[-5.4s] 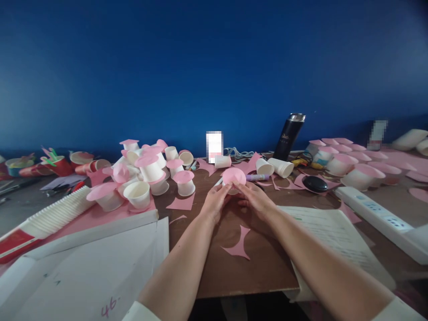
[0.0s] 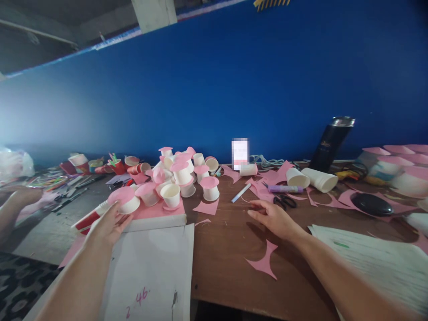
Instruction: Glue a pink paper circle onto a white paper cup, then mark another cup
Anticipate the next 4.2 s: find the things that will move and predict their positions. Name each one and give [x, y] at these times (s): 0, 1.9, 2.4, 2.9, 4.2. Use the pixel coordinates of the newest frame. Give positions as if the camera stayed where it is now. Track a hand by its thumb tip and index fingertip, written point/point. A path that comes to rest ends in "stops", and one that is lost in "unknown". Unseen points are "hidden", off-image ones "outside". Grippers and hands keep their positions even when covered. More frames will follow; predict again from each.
white paper cup with pink circle: [125, 200] [139, 206] stops
right hand: [249, 211]/[249, 203] [245, 237]/[235, 227] [248, 226]/[240, 219] [284, 185]/[289, 173] [266, 196]/[257, 192]

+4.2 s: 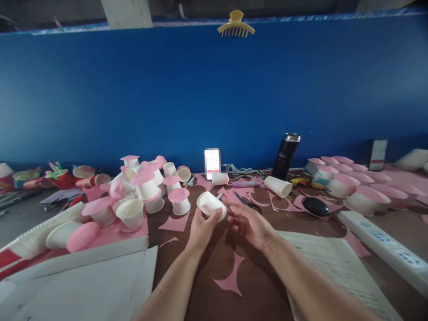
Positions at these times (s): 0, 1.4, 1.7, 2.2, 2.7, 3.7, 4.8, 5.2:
plain white paper cup: hidden [221, 211] [223, 212] [223, 212] [223, 212] [223, 212] [228, 200] [232, 200]
white marker pen: [220, 196] [220, 196] [220, 196] [207, 205] [209, 188] [250, 195] [247, 201] [254, 201]
small blue pen cap: [205, 212] [205, 212] [205, 212] [204, 208] [200, 199] [232, 202] [211, 196] [208, 190]
right hand: [232, 208]/[225, 203] [237, 206]/[233, 202] [236, 206]/[232, 203] [235, 209]/[230, 208] [233, 207]/[228, 206] [245, 191]/[242, 201] [230, 201]/[236, 189] [239, 199]/[243, 185]

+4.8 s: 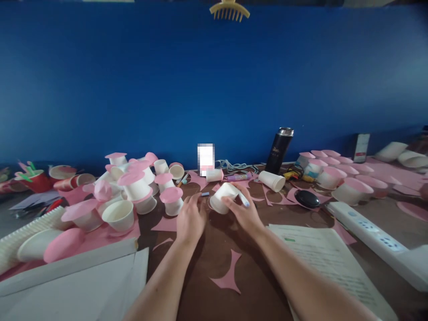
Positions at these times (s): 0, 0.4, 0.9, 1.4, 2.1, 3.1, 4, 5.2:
plain white paper cup: [223, 198] [228, 198] [210, 198] [215, 195] [237, 207] [215, 197] [211, 196] [215, 197]
white marker pen: [242, 197] [250, 196] [251, 200] [240, 214] [259, 194] [245, 214] [253, 206] [240, 212]
left hand: [203, 200]/[202, 195] [206, 192]/[219, 202] [207, 199]/[207, 198] [209, 203]/[210, 201] [238, 224]/[242, 223] [222, 206]/[226, 211] [213, 202]/[212, 203] [217, 203]/[217, 206]
right hand: [225, 198]/[231, 185] [235, 196]/[238, 181] [241, 194]/[239, 182] [226, 208]/[220, 199] [252, 184]/[250, 178] [231, 204]/[226, 194] [240, 196]/[237, 185] [228, 205]/[224, 202]

